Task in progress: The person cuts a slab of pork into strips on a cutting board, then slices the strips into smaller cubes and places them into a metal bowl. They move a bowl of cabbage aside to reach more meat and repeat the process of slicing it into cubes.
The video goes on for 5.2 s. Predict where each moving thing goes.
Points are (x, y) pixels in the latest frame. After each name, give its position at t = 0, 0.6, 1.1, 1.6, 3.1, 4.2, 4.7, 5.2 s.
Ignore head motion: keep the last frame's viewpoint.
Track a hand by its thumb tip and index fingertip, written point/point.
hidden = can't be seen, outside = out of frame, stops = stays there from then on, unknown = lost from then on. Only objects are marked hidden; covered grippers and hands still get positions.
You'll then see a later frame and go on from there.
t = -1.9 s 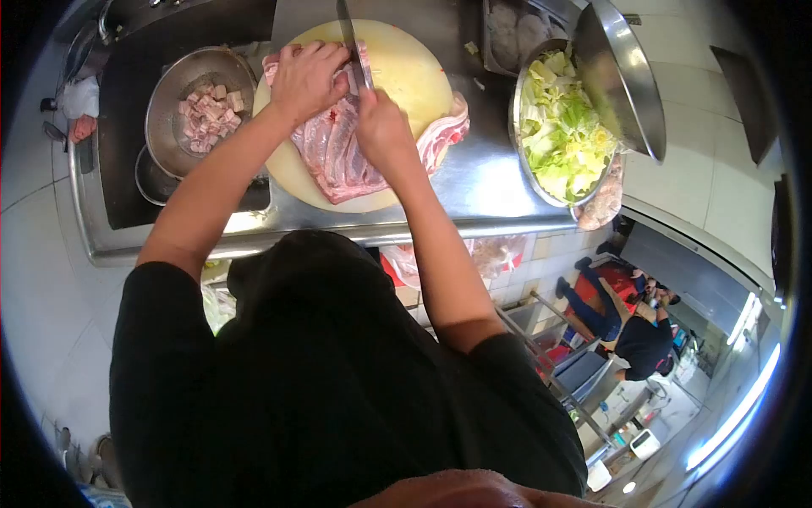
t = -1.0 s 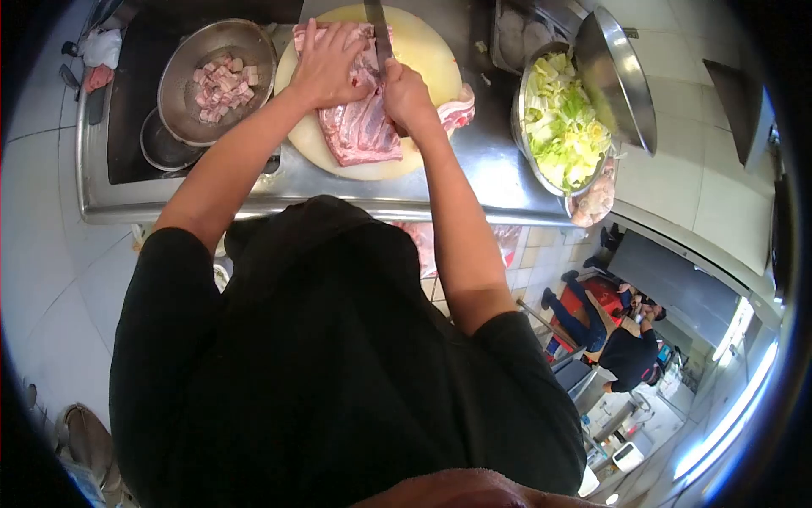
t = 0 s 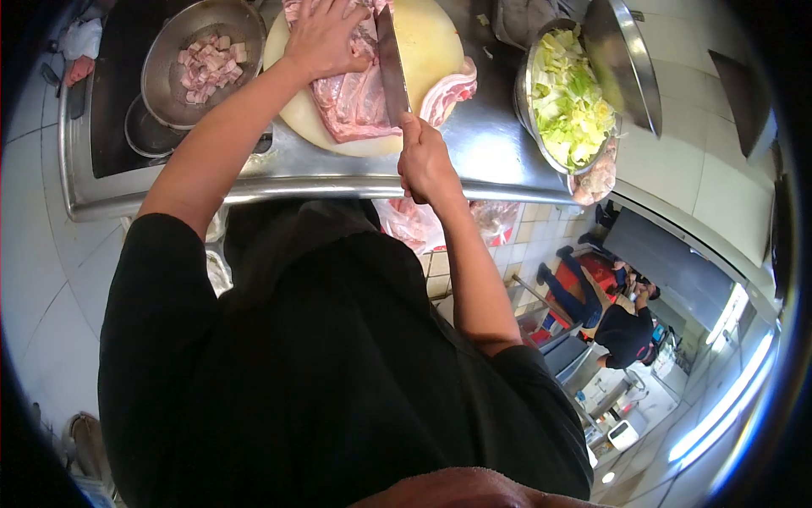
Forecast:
steel cleaver: (392, 70) (385, 30) outside (401, 75) (381, 43) outside (393, 91) outside
left hand: (364, 53)/(364, 10) (356, 28)/outside (354, 28)/outside (374, 114)/(372, 77) (358, 40)/outside (349, 33)/outside (346, 28)/outside (342, 29)/(324, 4)
right hand: (408, 114)/(398, 143) (400, 73)/(385, 96) outside/(383, 25) (424, 120)/(411, 151) (390, 92)/(388, 100) outside (417, 147)/(406, 152) (375, 28)/(372, 40)

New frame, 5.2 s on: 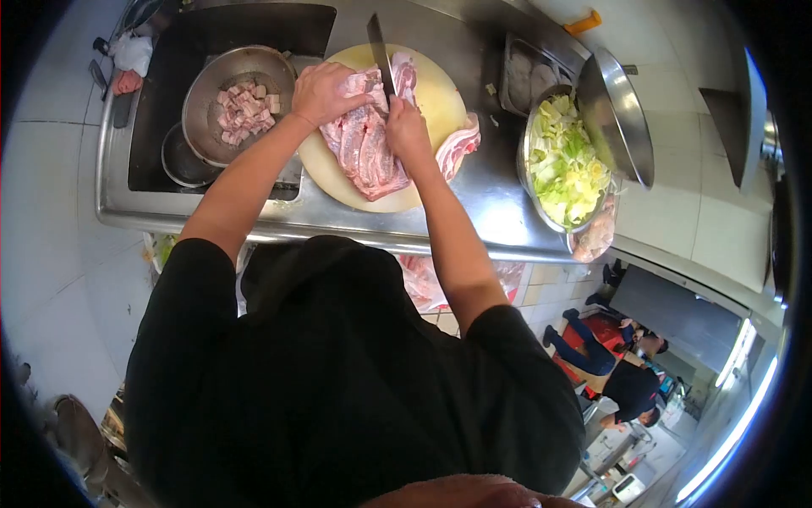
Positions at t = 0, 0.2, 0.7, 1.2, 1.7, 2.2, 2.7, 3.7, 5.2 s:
steel cleaver: (381, 57) (381, 58) (408, 170) (377, 58) (439, 143) (445, 142) (441, 164) (457, 188) (452, 96)
large pork slab: (362, 137) (361, 140) (361, 140) (359, 140) (362, 139) (362, 133) outside (364, 24) (364, 24)
long pork belly strip: (405, 86) (405, 86) (405, 86) (405, 86) (447, 114) (453, 124) (456, 125) (403, 163) (375, 153)
left hand: (367, 97)/(353, 73) (365, 96)/(349, 74) (364, 96)/(350, 74) (361, 97)/(347, 77) (357, 116)/(342, 78) (346, 109)/(342, 83) outside (360, 170)/(374, 137) (414, 173)/(430, 161)
right hand: (394, 99)/(392, 108) (399, 95)/(395, 103) (428, 218)/(425, 220) (395, 99)/(392, 109) (448, 188)/(444, 189) (445, 192)/(444, 191) (442, 215)/(436, 216) (445, 233)/(430, 238) (455, 140)/(440, 149)

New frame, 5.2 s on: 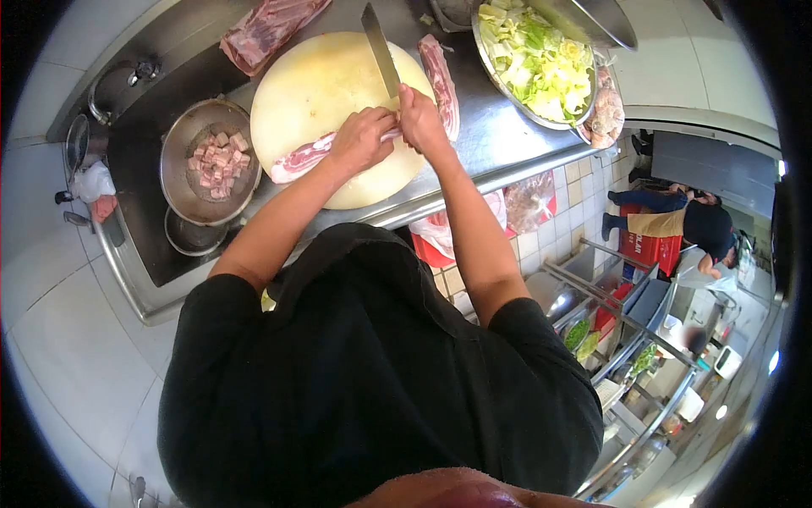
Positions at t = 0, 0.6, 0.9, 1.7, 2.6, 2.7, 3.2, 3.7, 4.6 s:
steel cleaver: (381, 51) (395, 137) (358, 51) (338, 64) (321, 64) (333, 82) (314, 92) (332, 145) (312, 145)
long pork belly strip: (336, 146) (329, 148) (322, 151) (317, 154) (316, 158) (315, 160) (304, 162) (307, 167) (300, 173)
left hand: (387, 142)/(396, 123) (375, 146)/(385, 126) (369, 148)/(377, 130) (362, 152)/(364, 136) (338, 160)/(343, 143) (332, 162)/(337, 145) (337, 161)/(339, 142) (318, 169)/(321, 150) (309, 175)/(310, 158)
right hand: (407, 92)/(400, 106) (418, 190)/(418, 188) (390, 83)/(387, 111) (367, 92)/(366, 111) (355, 97)/(355, 118) (369, 121)/(369, 140) (342, 131)/(347, 140) (370, 188)/(370, 198) (355, 187)/(357, 199)

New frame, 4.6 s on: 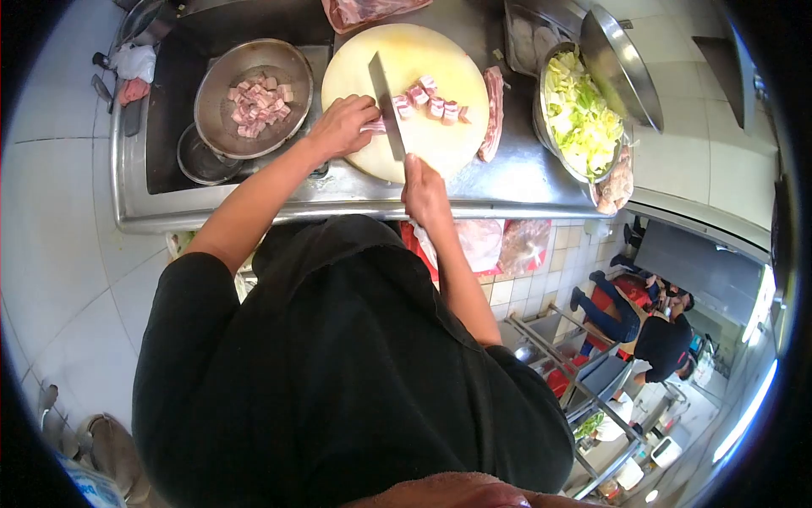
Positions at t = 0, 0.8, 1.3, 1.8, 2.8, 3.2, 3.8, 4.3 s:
steel cleaver: (387, 107) (374, 100) (356, 55) (401, 89) (378, 83) (373, 118) (409, 58) (414, 135)
long pork belly strip: (368, 124) (357, 125) (353, 129) (374, 122) (374, 124) (367, 130) (363, 127) (343, 113)
left hand: (367, 134)/(375, 120) (351, 135)/(365, 118) (355, 136)/(364, 122) (369, 137)/(372, 116) (366, 137)/(368, 125) (364, 139)/(368, 126) (361, 135)/(355, 127) (346, 122)/(339, 117)
right hand: (412, 156)/(403, 172) (400, 147)/(392, 172) (375, 95)/(370, 112) (420, 138)/(408, 156) (407, 128)/(399, 150) (397, 159)/(394, 166) (431, 104)/(418, 130) (447, 184)/(432, 200)

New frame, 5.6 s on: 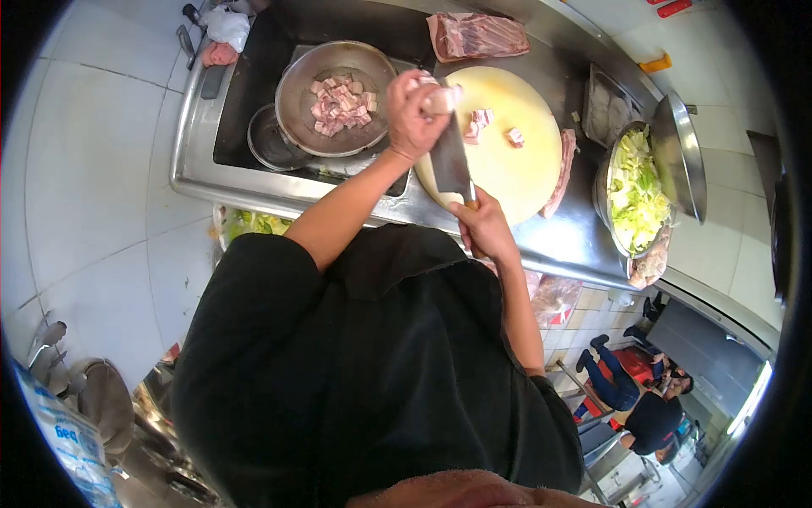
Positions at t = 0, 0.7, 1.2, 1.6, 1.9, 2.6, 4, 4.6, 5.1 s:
steel cleaver: (450, 155) (537, 178) (534, 194) (551, 210) (563, 263) (560, 264) (530, 129) (523, 187) (531, 132)
pork belly strip: (563, 173) (563, 173) (563, 173) (563, 173) (563, 173) (581, 154) (474, 157) stops
left hand: (446, 110)/(434, 86) (501, 149)/(503, 115) (495, 142)/(494, 137) (409, 92)/(407, 73) (561, 182)/(573, 178) (573, 154)/(582, 152) (511, 186)/(522, 174) (503, 185)/(512, 174) (488, 182)/(500, 171)
right hand: (450, 205)/(451, 193) (522, 222)/(522, 227) (514, 235)/(515, 240) (524, 252)/(522, 256) (535, 292)/(530, 294) (533, 290)/(531, 289) (536, 171)/(526, 178) (530, 235)/(517, 238) (541, 179)/(523, 194)

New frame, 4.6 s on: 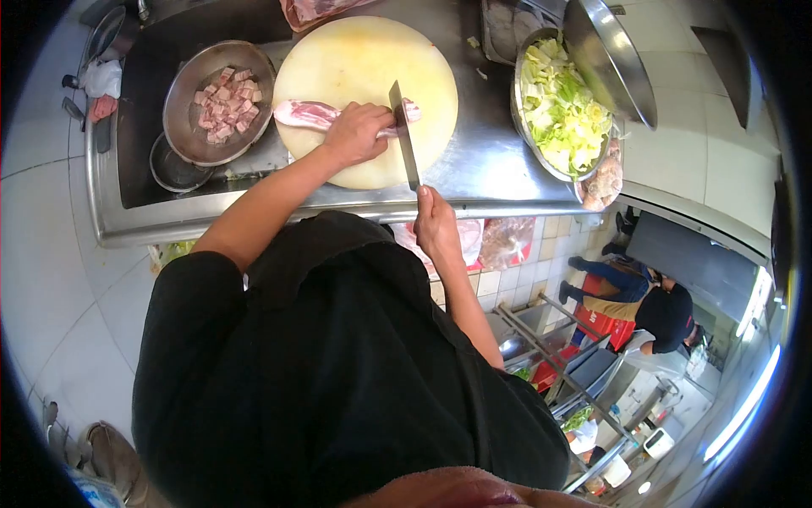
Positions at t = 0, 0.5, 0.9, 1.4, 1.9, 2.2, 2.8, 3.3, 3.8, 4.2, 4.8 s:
steel cleaver: (405, 135) (391, 71) (382, 119) (377, 90) (358, 52) (362, 81) (338, 53) (407, 86) (365, 138) (345, 67) (355, 146)
pork belly strip: (337, 119) (334, 118) (328, 117) (327, 119) (319, 118) (322, 121) (310, 122) (343, 126) (338, 135) (340, 134) (333, 138)
left hand: (382, 139)/(390, 124) (362, 142)/(372, 125) (367, 142)/(373, 126) (350, 141)/(367, 122) (352, 141)/(361, 125) (337, 141)/(348, 123) (336, 145)/(342, 128) (355, 144)/(359, 120) (342, 144)/(351, 129) (342, 144)/(351, 132) (332, 148)/(340, 130)
right hand: (424, 187)/(416, 192) (415, 121)/(404, 143) (398, 168)/(395, 170) (399, 140)/(391, 164) (373, 90)/(371, 101) (387, 128)/(378, 158) (355, 93)/(354, 107) (424, 134)/(409, 150) (385, 194)/(380, 199) (363, 114)/(364, 126) (377, 200)/(375, 207)

